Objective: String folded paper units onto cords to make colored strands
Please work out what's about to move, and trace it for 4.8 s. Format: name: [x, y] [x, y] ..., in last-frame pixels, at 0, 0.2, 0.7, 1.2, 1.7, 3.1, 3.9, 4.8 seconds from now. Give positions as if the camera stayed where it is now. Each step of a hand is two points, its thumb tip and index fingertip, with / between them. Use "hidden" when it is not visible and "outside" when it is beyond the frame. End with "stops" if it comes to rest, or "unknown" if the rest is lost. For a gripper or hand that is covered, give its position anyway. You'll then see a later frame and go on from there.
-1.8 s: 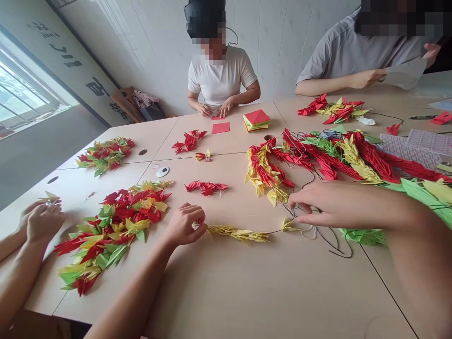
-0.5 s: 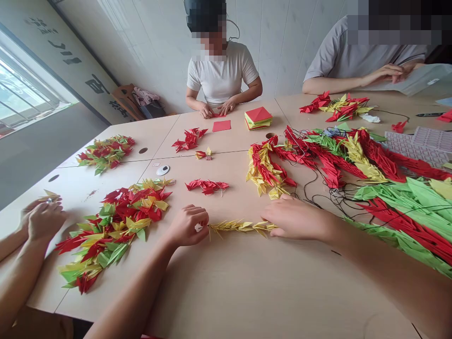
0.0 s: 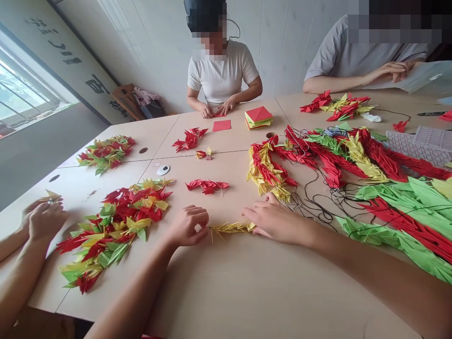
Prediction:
yellow paper crane strand on dark cord: [237, 228] [237, 227] [233, 229] [230, 230] [235, 229] [230, 232] stops
right hand: [254, 229]/[250, 223] [263, 225]/[260, 224] [245, 231]/[244, 227] [243, 241]/[237, 226] [252, 226]/[252, 228] [246, 234]/[246, 231] [244, 230]/[248, 230] [251, 230]/[252, 231]

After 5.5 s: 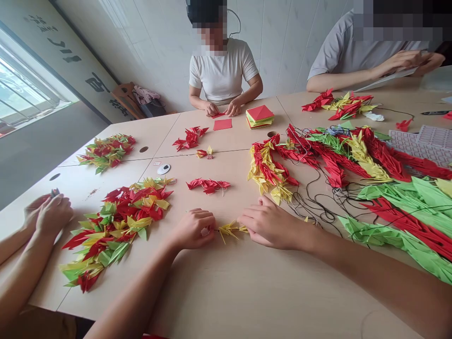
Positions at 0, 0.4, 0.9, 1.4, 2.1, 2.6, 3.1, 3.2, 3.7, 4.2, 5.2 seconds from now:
yellow paper crane strand on dark cord: [232, 230] [223, 231] [226, 231] [232, 230] [236, 231] [240, 221] [246, 221] [246, 221] [250, 220] [255, 218] [254, 219]
left hand: [210, 231]/[210, 234] [211, 229]/[211, 234] [210, 230]/[211, 234] [214, 231]/[212, 235] [211, 229]/[211, 233] [200, 217]/[200, 220] [205, 209]/[207, 197] [210, 214]/[213, 203] [217, 221]/[216, 217] [217, 222]/[217, 212] [224, 233]/[237, 218]
right hand: [251, 226]/[247, 227] [239, 244]/[229, 234] [241, 236]/[239, 235] [237, 248]/[221, 237] [240, 245]/[242, 244] [257, 219]/[255, 221] [286, 205]/[287, 209] [295, 215]/[289, 213] [298, 217]/[307, 221] [303, 212]/[309, 216] [276, 227]/[274, 220]

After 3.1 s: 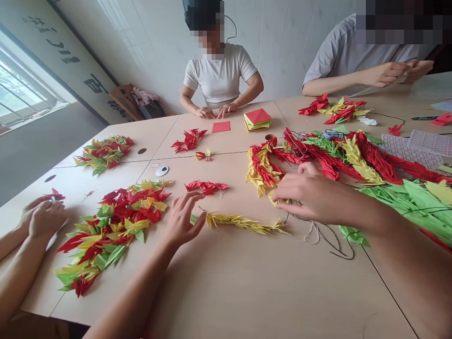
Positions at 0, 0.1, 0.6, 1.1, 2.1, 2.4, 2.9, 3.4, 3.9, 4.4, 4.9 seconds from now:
yellow paper crane strand on dark cord: [244, 223] [244, 223] [248, 222] [252, 219] [251, 221] [248, 224] [244, 223] [253, 223] [255, 225] [259, 225] [259, 225]
left hand: [203, 211]/[205, 199] [208, 216]/[211, 205] [215, 223]/[215, 219] [215, 224]/[215, 214] [222, 235]/[235, 220] [222, 233]/[233, 222] [222, 235]/[234, 222] [221, 232]/[233, 219] [219, 230]/[230, 220] [212, 224]/[222, 213] [207, 220]/[211, 221]
right hand: [283, 207]/[283, 211] [292, 217]/[286, 215] [294, 219]/[303, 223] [299, 214]/[305, 218] [273, 229]/[271, 222] [265, 227]/[260, 226] [255, 229]/[250, 225] [278, 231]/[278, 225] [289, 221]/[289, 229] [314, 217]/[306, 220] [318, 217]/[308, 223]

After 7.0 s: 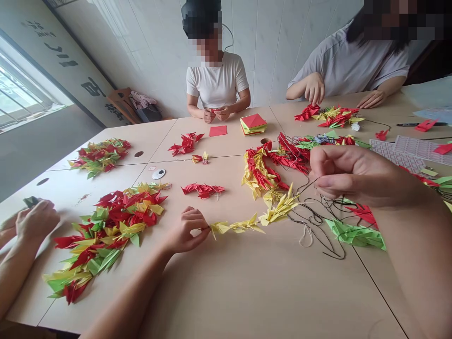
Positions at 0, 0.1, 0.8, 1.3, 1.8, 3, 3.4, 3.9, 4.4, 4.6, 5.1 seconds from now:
yellow paper crane strand on dark cord: [258, 220] [262, 216] [270, 112] [259, 166] stops
red paper crane strand on white cord: [203, 190] [203, 190] [203, 190] [203, 190] [203, 190] [207, 194] [208, 197] [199, 197] [197, 198] [195, 199] [210, 208]
left hand: [209, 228]/[207, 235] [214, 232]/[216, 236] [217, 232]/[222, 234] [218, 233]/[222, 235] [219, 234]/[223, 237] [219, 236]/[223, 240] [218, 236]/[222, 239] [208, 232]/[219, 211] [184, 219]/[213, 198] [196, 227]/[222, 207] [197, 252]/[217, 241]
right hand: [311, 180]/[325, 180] [314, 173]/[328, 175] [297, 23]/[307, 24] [270, 195]/[275, 196] [289, 197]/[290, 200] [227, 189]/[227, 193] [218, 174]/[219, 176] [200, 167]/[202, 172] [193, 297]/[194, 293] [236, 287]/[238, 292] [338, 262]/[346, 272]

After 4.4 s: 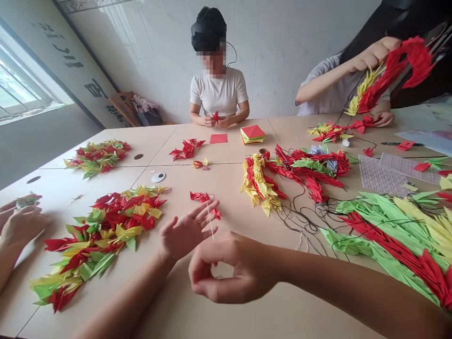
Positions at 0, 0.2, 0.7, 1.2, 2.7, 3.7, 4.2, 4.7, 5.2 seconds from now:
red paper crane strand on white cord: [206, 202] [204, 201] [214, 212] [220, 212] [222, 218] [228, 225] [228, 224] [228, 226] [230, 228]
left hand: [187, 222]/[214, 203] [198, 230]/[222, 213] [199, 256]/[217, 246] [202, 217]/[207, 199] [202, 220]/[206, 209] [213, 229]/[215, 220] [212, 228]/[214, 219] [209, 231]/[212, 221] [213, 232]/[216, 225]
right hand: [200, 297]/[200, 294] [239, 288]/[241, 294] [334, 266]/[340, 277] [308, 246]/[320, 247] [261, 227]/[256, 228] [250, 227]/[243, 219] [255, 225]/[247, 222] [256, 224]/[253, 226] [251, 227]/[245, 224]

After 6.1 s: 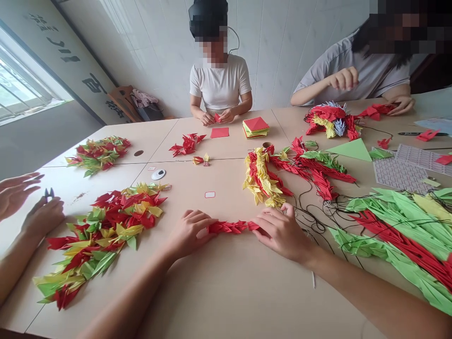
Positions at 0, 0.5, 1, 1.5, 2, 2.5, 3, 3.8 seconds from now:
left hand: [215, 232]/[219, 223] [220, 237]/[225, 228] [220, 235]/[223, 226] [223, 238]/[227, 230] [219, 240]/[225, 224] [218, 233]/[221, 232] [220, 235]/[221, 235] [218, 233]/[222, 236]
right hand: [255, 226]/[253, 225] [248, 232]/[241, 220] [255, 230]/[254, 225] [249, 231]/[245, 230] [253, 234]/[249, 225] [252, 232]/[246, 231] [252, 235]/[246, 225] [248, 234]/[245, 233]

